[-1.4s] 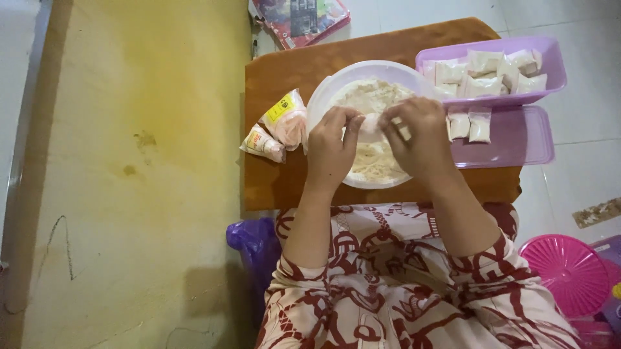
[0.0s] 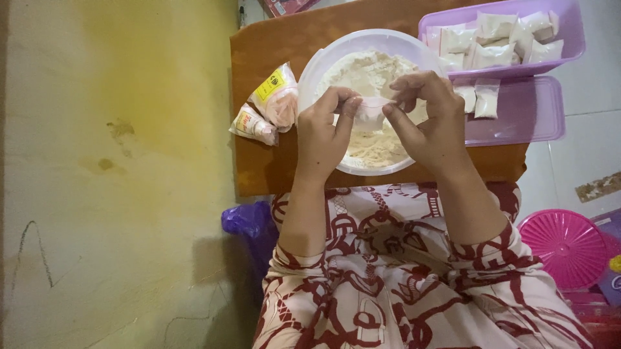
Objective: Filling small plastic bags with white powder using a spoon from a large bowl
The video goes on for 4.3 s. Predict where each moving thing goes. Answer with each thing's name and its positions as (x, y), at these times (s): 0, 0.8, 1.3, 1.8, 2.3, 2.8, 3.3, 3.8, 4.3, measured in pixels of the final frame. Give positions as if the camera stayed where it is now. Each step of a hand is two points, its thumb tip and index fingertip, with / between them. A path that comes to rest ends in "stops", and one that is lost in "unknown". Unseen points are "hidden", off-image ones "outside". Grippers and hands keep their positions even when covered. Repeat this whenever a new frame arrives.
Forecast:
left hand: (356, 97)/(356, 102) (360, 101)/(358, 105) (362, 107)/(357, 104) (370, 114)/(364, 103) (367, 118)/(364, 107) (366, 115)/(348, 115) (359, 109)/(336, 113) (357, 106)/(330, 113) (353, 107)/(325, 113)
right hand: (387, 101)/(394, 90) (389, 102)/(393, 85) (381, 112)/(398, 78) (385, 111)/(402, 87) (379, 113)/(388, 99) (382, 108)/(397, 96) (395, 100)/(413, 90) (399, 97)/(423, 90) (403, 96)/(425, 90)

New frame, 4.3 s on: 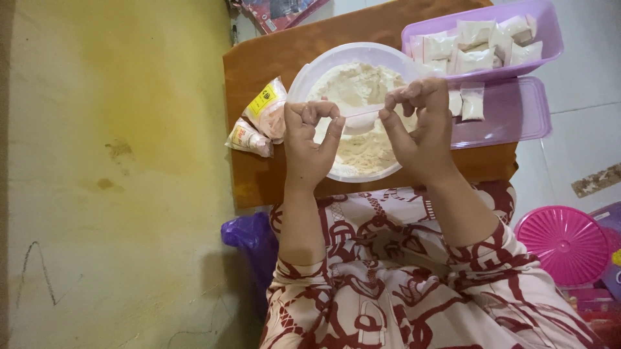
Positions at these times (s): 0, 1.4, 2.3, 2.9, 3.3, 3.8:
small zip bag of white powder: (360, 121) (349, 107) (504, 85) (489, 99) (485, 94) (483, 95)
left hand: (339, 116)/(312, 124) (346, 120)/(323, 101) (346, 119)/(327, 110) (350, 117)/(328, 115) stops
right hand: (385, 104)/(405, 96) (351, 129)/(364, 76) (517, 85)/(562, 55) (496, 99)/(500, 100) (472, 110)/(483, 97) (462, 112)/(480, 100)

